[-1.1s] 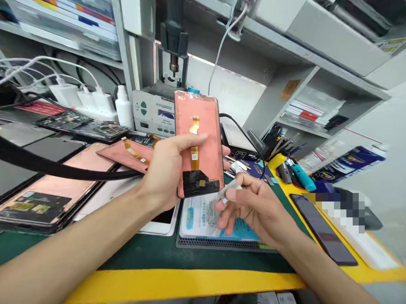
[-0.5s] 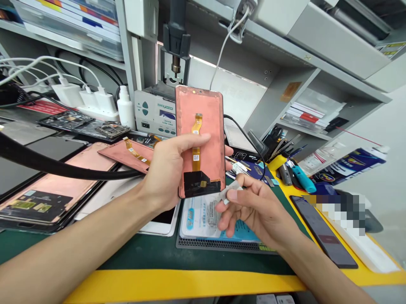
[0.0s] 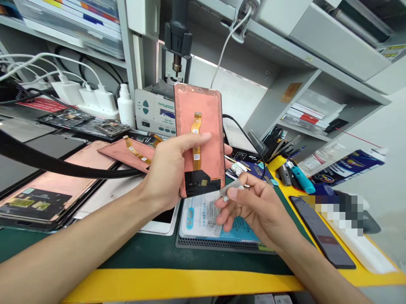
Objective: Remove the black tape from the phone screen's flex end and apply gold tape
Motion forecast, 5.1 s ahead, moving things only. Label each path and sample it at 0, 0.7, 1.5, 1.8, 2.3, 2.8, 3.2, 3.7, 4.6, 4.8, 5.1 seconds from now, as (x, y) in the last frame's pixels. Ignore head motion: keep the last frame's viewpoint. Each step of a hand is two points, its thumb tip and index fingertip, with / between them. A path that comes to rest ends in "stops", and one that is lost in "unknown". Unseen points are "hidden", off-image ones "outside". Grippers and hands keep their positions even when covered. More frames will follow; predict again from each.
copper-backed phone screen with flex cable: (199, 140) (194, 142) (193, 137) (192, 136) (193, 136) (192, 140) (192, 143) (192, 144) (196, 152) stops
left hand: (215, 133)/(228, 147) (206, 132)/(219, 134) (210, 134)/(223, 139) (211, 134)/(223, 138) (211, 134)/(223, 139) (206, 132)/(220, 135) (202, 135)/(220, 139) (199, 134)/(219, 137) (200, 138)/(216, 139) stops
right hand: (227, 190)/(239, 195) (227, 187)/(219, 202) (227, 185)/(220, 201) (226, 185)/(220, 202) (227, 185)/(220, 202) (227, 185)/(219, 199) (228, 184)/(219, 199) (229, 185)/(221, 203) stops

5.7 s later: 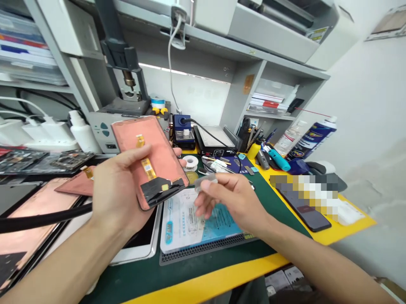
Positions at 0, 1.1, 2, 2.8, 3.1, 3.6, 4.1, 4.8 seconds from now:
copper-backed phone screen with flex cable: (150, 160) (161, 166) (165, 167) (164, 167) (164, 167) (165, 167) (166, 168) (160, 163)
left hand: (156, 150)/(171, 143) (176, 164)/(185, 152) (177, 161)/(185, 151) (176, 161)/(184, 151) (177, 162)/(185, 151) (177, 162)/(187, 156) (178, 163)/(186, 151) (169, 158)/(179, 148)

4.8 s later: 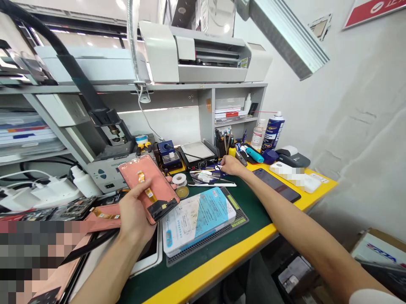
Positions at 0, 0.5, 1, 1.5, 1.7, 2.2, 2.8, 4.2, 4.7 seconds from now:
copper-backed phone screen with flex cable: (149, 187) (156, 189) (165, 192) (170, 193) (169, 194) (164, 194) (134, 190) (152, 187) (155, 187)
thin metal razor blade: hidden hidden (226, 157) (239, 188) (228, 197) (194, 209) (180, 190) (186, 208) (187, 209)
left hand: (155, 182)/(162, 172) (163, 184)/(164, 172) (173, 187)/(178, 177) (175, 187)/(184, 185) (175, 188)/(183, 186) (168, 199)/(178, 184) (144, 188)/(150, 175) (162, 190)/(166, 194) (163, 188)/(162, 201)
right hand: (218, 166)/(219, 163) (215, 161)/(217, 157) (221, 160)/(221, 157) (243, 189)/(239, 187) (231, 198)/(227, 192) (200, 215)/(200, 204) (184, 188)/(181, 185) (186, 207)/(192, 217) (185, 207)/(190, 218)

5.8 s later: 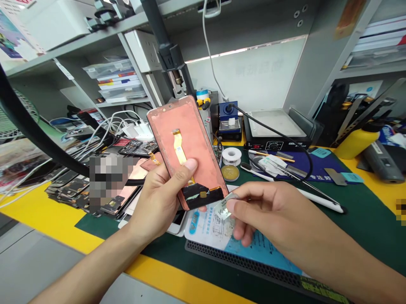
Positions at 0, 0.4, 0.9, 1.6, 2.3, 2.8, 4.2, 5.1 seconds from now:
copper-backed phone screen with flex cable: (187, 153) (185, 152) (171, 147) (186, 156) (168, 186) (167, 191) stops
thin metal razor blade: (225, 207) (225, 207) (230, 200) (239, 178) (249, 165) (245, 173) (246, 168) (246, 169)
left hand: (200, 162)/(201, 174) (199, 163)/(200, 179) (192, 157)/(193, 171) (210, 170)/(203, 187) (216, 189)/(227, 219) (214, 192)/(224, 228) stops
right hand: (225, 201)/(229, 221) (224, 200)/(228, 221) (226, 198)/(229, 212) (235, 182)/(245, 207) (245, 165)/(238, 176) (238, 169)/(239, 191) (241, 170)/(239, 193) (241, 171)/(242, 194)

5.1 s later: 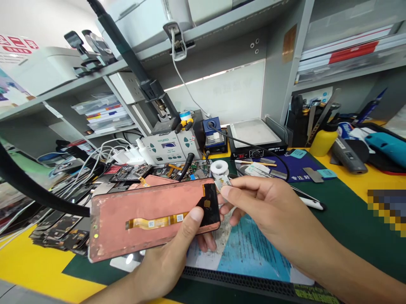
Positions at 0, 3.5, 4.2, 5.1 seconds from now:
copper-backed phone screen with flex cable: (155, 218) (161, 209) stops
left hand: (198, 211)/(214, 248) (195, 204)/(210, 247) (193, 203)/(214, 235) (194, 203)/(214, 238)

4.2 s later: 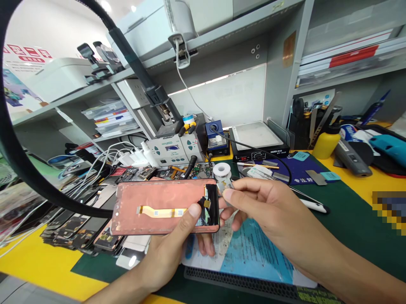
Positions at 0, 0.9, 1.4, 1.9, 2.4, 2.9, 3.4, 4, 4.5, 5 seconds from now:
copper-backed phone screen with flex cable: (166, 207) (166, 208) (166, 208) (166, 208) (165, 209) (165, 209) (159, 197) (171, 179) (177, 178) (181, 178)
thin metal razor blade: (225, 186) (225, 187) (225, 187) (225, 186) (225, 187) (224, 187) (233, 180) (222, 195) (217, 205) (218, 203)
right hand: (220, 189)/(221, 208) (222, 188)/(221, 209) (219, 188)/(214, 203) (220, 189)/(219, 208) (220, 189)/(215, 204) (220, 189)/(216, 203) (227, 183)/(233, 202) (222, 200)/(218, 207) (219, 208)/(217, 215) (219, 204)/(225, 216)

